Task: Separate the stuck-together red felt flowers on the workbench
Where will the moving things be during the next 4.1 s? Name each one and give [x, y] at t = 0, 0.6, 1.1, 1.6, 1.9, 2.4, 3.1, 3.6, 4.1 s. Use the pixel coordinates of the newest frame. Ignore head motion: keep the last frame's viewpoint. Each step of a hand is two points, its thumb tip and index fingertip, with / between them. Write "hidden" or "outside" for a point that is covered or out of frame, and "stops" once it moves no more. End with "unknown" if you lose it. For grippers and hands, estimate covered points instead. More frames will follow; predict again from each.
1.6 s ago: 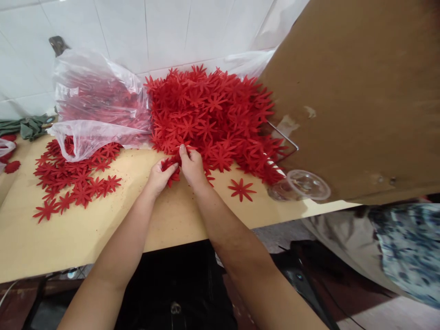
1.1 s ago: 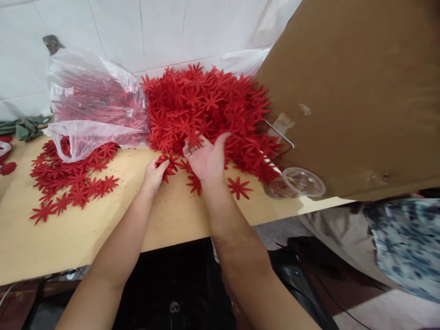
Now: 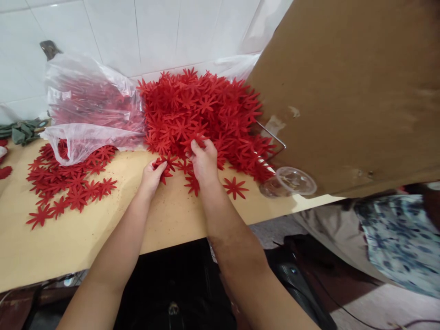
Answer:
red felt flower: hidden hidden hidden hidden [181, 151] [221, 144] hidden hidden hidden
left hand: [168, 162]/[165, 162] [170, 161]/[166, 162] [163, 156]/[163, 158] [162, 156]/[161, 158] [158, 155]/[157, 158] [162, 157]/[162, 160] [168, 158]/[166, 162] [161, 157]/[160, 158] [162, 158]/[159, 160]
right hand: [191, 139]/[196, 138] [185, 145]/[189, 139] [170, 153]/[170, 158] [166, 155]/[169, 156] [187, 143]/[189, 147] [213, 139]/[224, 132] [176, 147]/[179, 158] [164, 159]/[163, 157] [182, 149]/[187, 136]

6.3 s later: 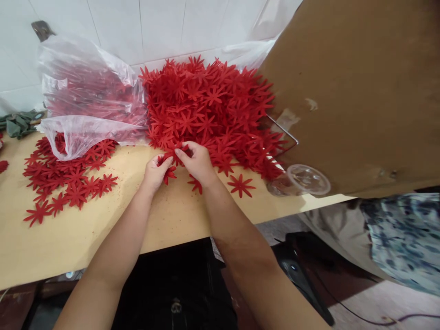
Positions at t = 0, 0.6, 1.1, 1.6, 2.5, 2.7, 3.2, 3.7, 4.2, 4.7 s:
red felt flower: hidden [186, 139] [209, 141] [206, 140] hidden hidden hidden hidden hidden hidden
red felt flower: hidden hidden hidden hidden hidden hidden hidden [188, 145] [204, 140] [203, 138]
left hand: [175, 157]/[169, 158] [183, 162]/[177, 158] [179, 158]/[175, 159] [178, 158]/[174, 159] [163, 152]/[165, 149] [166, 155]/[166, 151] [174, 160]/[170, 153] [175, 161]/[171, 158] [172, 160]/[169, 158] [173, 162]/[173, 156]
right hand: [176, 149]/[178, 149] [181, 142]/[181, 146] [220, 124]/[208, 142] [210, 128]/[206, 139] [168, 156]/[168, 156] [171, 152]/[172, 158] [173, 149]/[173, 158] [185, 143]/[187, 144] [210, 128]/[211, 144] [207, 136]/[210, 135]

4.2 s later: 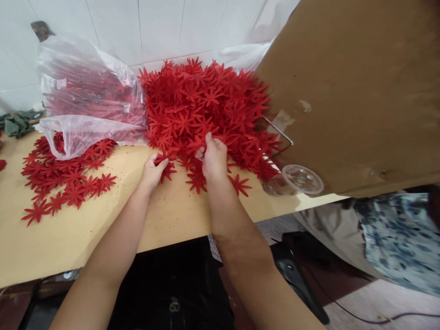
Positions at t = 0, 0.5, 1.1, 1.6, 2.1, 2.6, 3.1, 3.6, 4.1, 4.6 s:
stack of red felt flowers: [166, 167] [167, 169] [167, 169] [166, 167] [168, 165] [157, 163] [164, 163] [163, 167] stops
red felt flower: [202, 140] [201, 138] [200, 134] [186, 142] hidden hidden hidden hidden hidden hidden
left hand: [170, 159]/[167, 157] [171, 161]/[172, 156] [172, 163]/[172, 157] [169, 158]/[169, 158] [173, 158]/[170, 153] [161, 154]/[158, 150] [169, 157]/[167, 151] [171, 158]/[169, 156] [169, 156]/[168, 153] [166, 157]/[166, 153]
right hand: [208, 128]/[208, 144] [204, 136]/[207, 135] [204, 137]/[209, 134] [191, 141]/[191, 138] [174, 151]/[176, 150] [201, 138]/[201, 135] [168, 153]/[169, 146] [184, 145]/[188, 144] [187, 143]/[192, 140] [205, 134]/[217, 123]

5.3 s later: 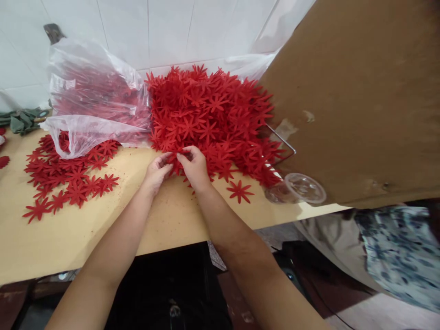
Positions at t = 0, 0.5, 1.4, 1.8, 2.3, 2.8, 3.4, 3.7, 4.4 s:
stack of red felt flowers: [174, 164] [169, 165] [168, 162] [169, 164] [169, 163] [160, 161] [162, 167] [165, 170] [169, 164]
left hand: [175, 165]/[172, 154] [169, 163]/[169, 156] [172, 159]/[169, 157] [170, 158]/[168, 160] [168, 157]/[167, 160] [162, 153]/[156, 161] [165, 155]/[162, 161] [169, 158]/[168, 161] [172, 165]/[171, 154]
right hand: [178, 153]/[181, 152] [186, 145]/[186, 153] [170, 159]/[173, 162] [170, 158]/[172, 161] [172, 156]/[178, 163] [194, 145]/[199, 137] [188, 147]/[184, 147] [181, 153]/[184, 141] [166, 164]/[164, 156]

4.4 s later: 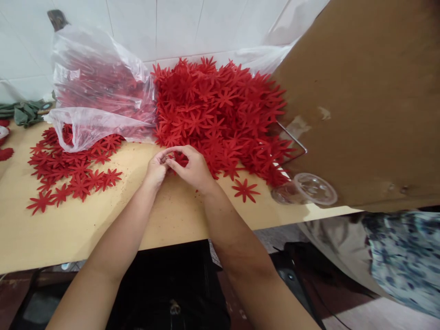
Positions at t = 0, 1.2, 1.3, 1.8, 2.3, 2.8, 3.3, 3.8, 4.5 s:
stack of red felt flowers: [173, 159] [175, 156] [174, 156] [161, 154] [164, 153] [162, 163] [173, 162] stops
left hand: [177, 161]/[175, 150] [181, 157]/[178, 154] [178, 155]/[176, 155] [161, 148]/[160, 151] [163, 151]/[159, 153] [164, 160]/[164, 159] [185, 156]/[180, 158] [182, 159]/[178, 160] [175, 161]/[177, 151]
right hand: [170, 160]/[169, 152] [181, 148]/[184, 151] [180, 148]/[183, 151] [176, 157]/[180, 154] [180, 154]/[183, 149] [185, 144]/[188, 154] [181, 147]/[184, 155] [188, 142]/[186, 146] [186, 146]/[192, 149]

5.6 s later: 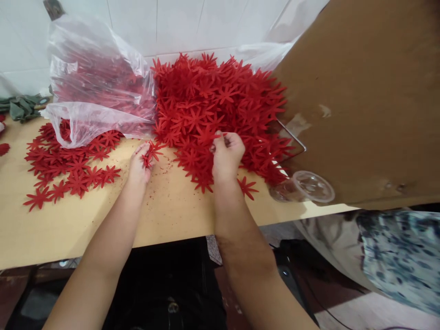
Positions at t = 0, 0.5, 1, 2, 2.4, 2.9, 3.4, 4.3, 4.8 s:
stack of red felt flowers: [151, 154] [162, 157] [166, 161] [164, 158] [166, 158] [164, 161] [171, 158] [170, 152] [171, 151]
left hand: [154, 144]/[150, 147] [163, 147]/[161, 148] [171, 149]/[169, 150] [163, 146]/[160, 147] [170, 145]/[170, 150] [164, 146]/[166, 147] [166, 145]/[170, 148] [169, 147]/[167, 151] [171, 149]/[170, 150]
right hand: [218, 129]/[217, 138] [212, 134]/[216, 135] [197, 139]/[202, 134] [195, 136]/[187, 140] [169, 153]/[171, 148] [185, 145]/[191, 130] [175, 149]/[177, 155] [170, 152]/[174, 154] [172, 154]/[171, 154]

